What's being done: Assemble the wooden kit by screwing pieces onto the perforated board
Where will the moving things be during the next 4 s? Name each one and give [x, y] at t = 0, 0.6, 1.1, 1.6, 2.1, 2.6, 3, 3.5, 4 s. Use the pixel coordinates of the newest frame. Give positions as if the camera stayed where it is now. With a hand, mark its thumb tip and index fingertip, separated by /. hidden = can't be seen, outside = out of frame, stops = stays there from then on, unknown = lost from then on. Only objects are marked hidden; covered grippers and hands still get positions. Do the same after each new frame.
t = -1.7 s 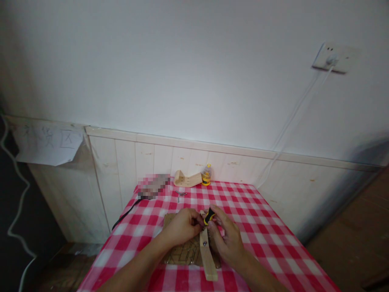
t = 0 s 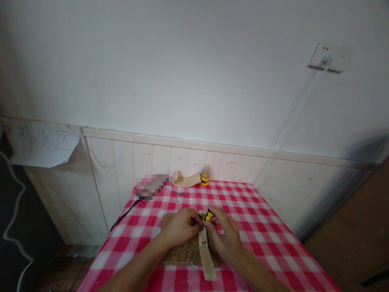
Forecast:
yellow and black screwdriver: [208, 217] [219, 229] [217, 231] [215, 230] stops
right hand: [210, 220]/[209, 205] [218, 235]/[221, 214] [216, 237]/[221, 219] [215, 237]/[217, 218] stops

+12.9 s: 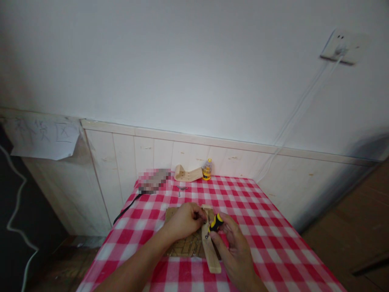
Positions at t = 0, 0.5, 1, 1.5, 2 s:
yellow and black screwdriver: [215, 224] [216, 222] [217, 222] [218, 220] [234, 213]
right hand: [215, 231]/[216, 213] [216, 230]/[217, 212] [216, 229]/[218, 210] [216, 228]/[220, 209] [232, 218]/[242, 197]

